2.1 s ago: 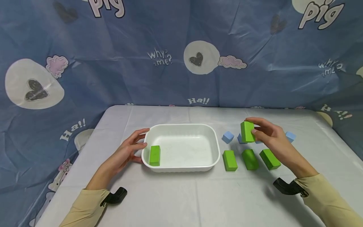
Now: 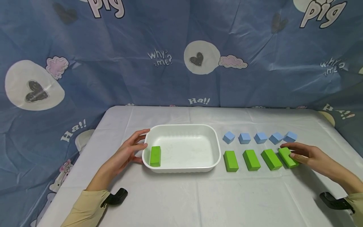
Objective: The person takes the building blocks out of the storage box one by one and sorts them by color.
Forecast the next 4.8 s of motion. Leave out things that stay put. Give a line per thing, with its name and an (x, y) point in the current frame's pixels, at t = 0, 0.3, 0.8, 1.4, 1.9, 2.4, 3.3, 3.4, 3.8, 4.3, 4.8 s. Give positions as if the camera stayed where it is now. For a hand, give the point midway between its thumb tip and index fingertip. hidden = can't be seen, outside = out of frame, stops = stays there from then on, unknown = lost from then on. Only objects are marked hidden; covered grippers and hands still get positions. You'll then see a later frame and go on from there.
right hand: (281, 149) (282, 149) (284, 150) (284, 151) (287, 149) (286, 143) (266, 136) (263, 135) (249, 134) (229, 133) (202, 137)

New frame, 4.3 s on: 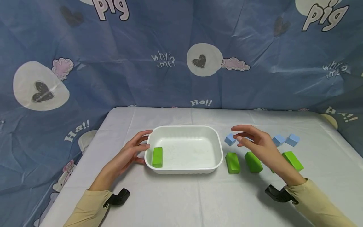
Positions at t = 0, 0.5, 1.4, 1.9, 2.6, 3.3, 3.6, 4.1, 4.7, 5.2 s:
green rectangular block: (158, 157) (158, 157) (158, 157) (158, 157) (161, 159) (163, 159) (163, 159) (163, 157) (166, 150) (172, 147)
right hand: (232, 134) (204, 139) (173, 148) (160, 150) (159, 156) (160, 157) (159, 157) (160, 153) (162, 146) (170, 140)

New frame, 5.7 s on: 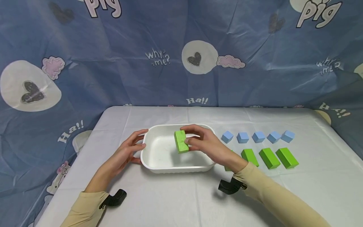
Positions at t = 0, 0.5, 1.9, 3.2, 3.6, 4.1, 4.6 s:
green rectangular block: (181, 141) (199, 134) (263, 129) (302, 148) (303, 154) stops
right hand: (180, 135) (197, 128) (264, 124) (299, 140) (299, 145) (300, 146) (302, 147)

